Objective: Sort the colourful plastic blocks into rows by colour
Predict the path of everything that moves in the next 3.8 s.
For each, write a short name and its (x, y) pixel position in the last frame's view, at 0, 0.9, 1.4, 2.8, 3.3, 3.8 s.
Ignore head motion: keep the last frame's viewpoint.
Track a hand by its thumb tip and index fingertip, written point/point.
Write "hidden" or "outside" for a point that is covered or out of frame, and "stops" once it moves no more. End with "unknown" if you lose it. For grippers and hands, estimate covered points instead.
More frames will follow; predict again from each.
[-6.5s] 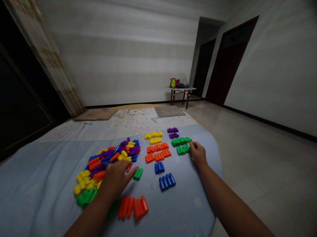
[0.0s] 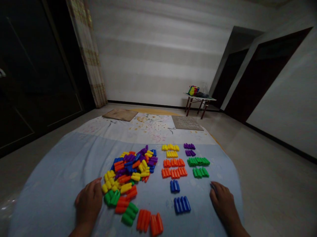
orange ribbed plastic block: (157, 224) (152, 202) (151, 192) (150, 208) stops
orange ribbed plastic block: (144, 220) (146, 192) (144, 188) stops
left hand: (99, 188)/(103, 182) (99, 187)/(103, 182) (95, 180)/(100, 176) (103, 169)/(109, 164) unknown
right hand: (214, 190)/(212, 183) (145, 203)/(150, 191) (150, 198)/(149, 182) (154, 220)/(153, 197) (179, 175)/(176, 172) (172, 177)/(171, 173)

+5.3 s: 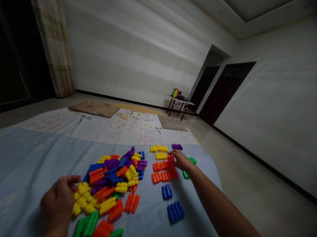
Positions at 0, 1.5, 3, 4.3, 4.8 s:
orange ribbed plastic block: (132, 203) (137, 205) (165, 165) stops
orange ribbed plastic block: (116, 211) (116, 211) (116, 211) (129, 213) (154, 171)
right hand: (175, 163)/(167, 155) (140, 214)/(138, 199) (169, 167)/(162, 160) (137, 213)/(132, 199) (155, 178)/(149, 167)

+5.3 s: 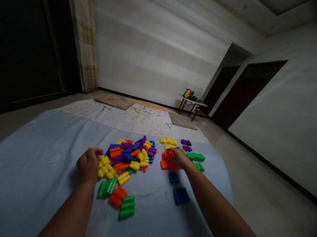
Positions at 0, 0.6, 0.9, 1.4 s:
green ribbed plastic block: (128, 207) (128, 207) (129, 206) (142, 191)
right hand: (172, 158)/(167, 151) (134, 201)/(135, 184) (125, 222)/(127, 192) (140, 207)/(139, 183)

